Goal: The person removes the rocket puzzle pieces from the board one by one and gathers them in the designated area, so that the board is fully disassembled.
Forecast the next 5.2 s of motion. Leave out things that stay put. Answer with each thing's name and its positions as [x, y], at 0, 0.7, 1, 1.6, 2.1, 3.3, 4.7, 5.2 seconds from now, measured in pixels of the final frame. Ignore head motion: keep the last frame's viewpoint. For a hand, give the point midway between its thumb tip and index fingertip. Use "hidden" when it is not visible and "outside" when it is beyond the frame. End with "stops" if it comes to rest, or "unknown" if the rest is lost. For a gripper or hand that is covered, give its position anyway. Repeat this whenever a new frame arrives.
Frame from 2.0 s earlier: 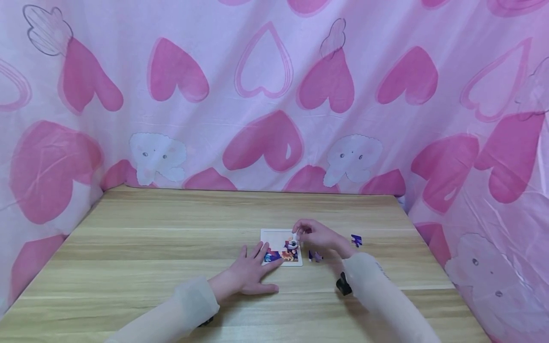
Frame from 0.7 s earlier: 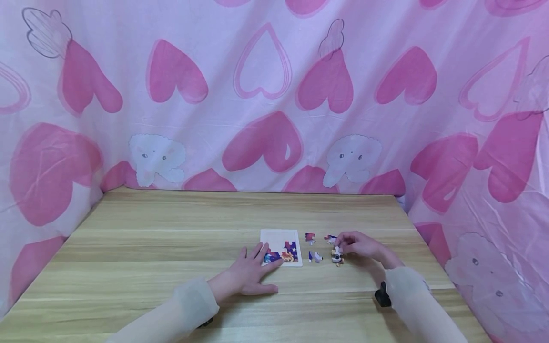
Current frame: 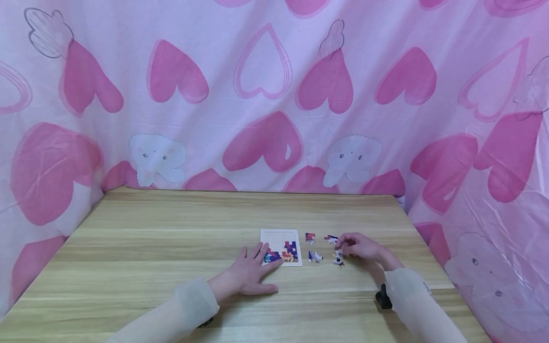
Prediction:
purple and red puzzle piece: [291, 247] [291, 247] [291, 247] [291, 246] [291, 246] [298, 248] [336, 252] [352, 252]
right hand: [341, 251] [310, 248] [302, 247] [290, 247] [290, 249] [299, 247] [340, 252] [357, 252]

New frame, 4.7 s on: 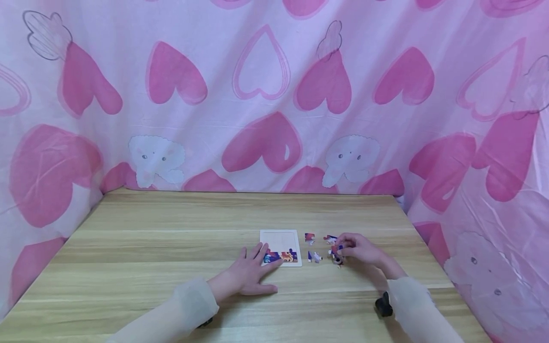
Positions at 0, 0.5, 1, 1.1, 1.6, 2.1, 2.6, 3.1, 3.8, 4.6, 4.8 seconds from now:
purple and red puzzle piece: [335, 252] [351, 252] [357, 256] stops
right hand: [339, 252] [356, 252] [361, 256] [361, 256] [358, 255] [330, 246] [295, 244] [277, 246] [271, 250] stops

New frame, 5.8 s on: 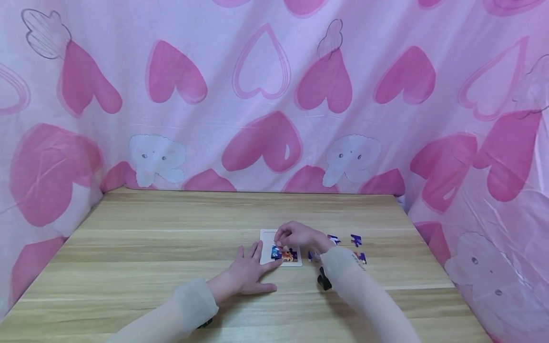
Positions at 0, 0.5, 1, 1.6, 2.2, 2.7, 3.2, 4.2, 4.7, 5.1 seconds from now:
blue and purple corner puzzle piece: [276, 252] [299, 258] [316, 277] stops
right hand: [278, 245] [300, 252] [316, 270] [317, 271] [296, 254] [289, 255] [287, 256] stops

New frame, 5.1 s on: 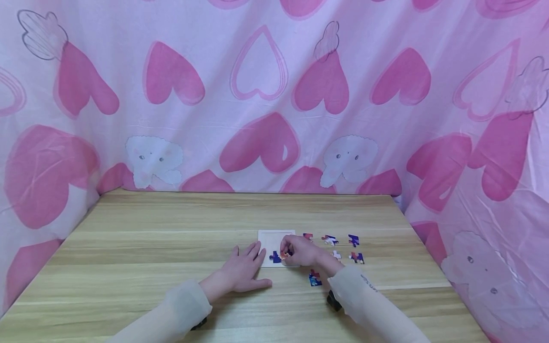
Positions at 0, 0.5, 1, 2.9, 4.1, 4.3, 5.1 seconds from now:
purple and orange edge puzzle piece: [278, 256] [280, 253] [289, 253] [340, 279] stops
right hand: [283, 260] [282, 257] [293, 253] [345, 278] [309, 256] [301, 255] [289, 256]

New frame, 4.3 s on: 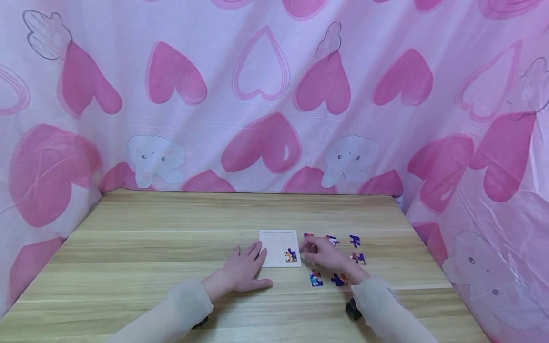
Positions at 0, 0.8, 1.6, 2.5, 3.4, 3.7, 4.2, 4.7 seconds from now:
orange flame corner puzzle piece: [291, 255] [291, 256] [291, 256] [314, 260] [353, 269] [362, 274] stops
right hand: [302, 255] [290, 256] [291, 257] [317, 257] [358, 265] [366, 270] [367, 272] [359, 252]

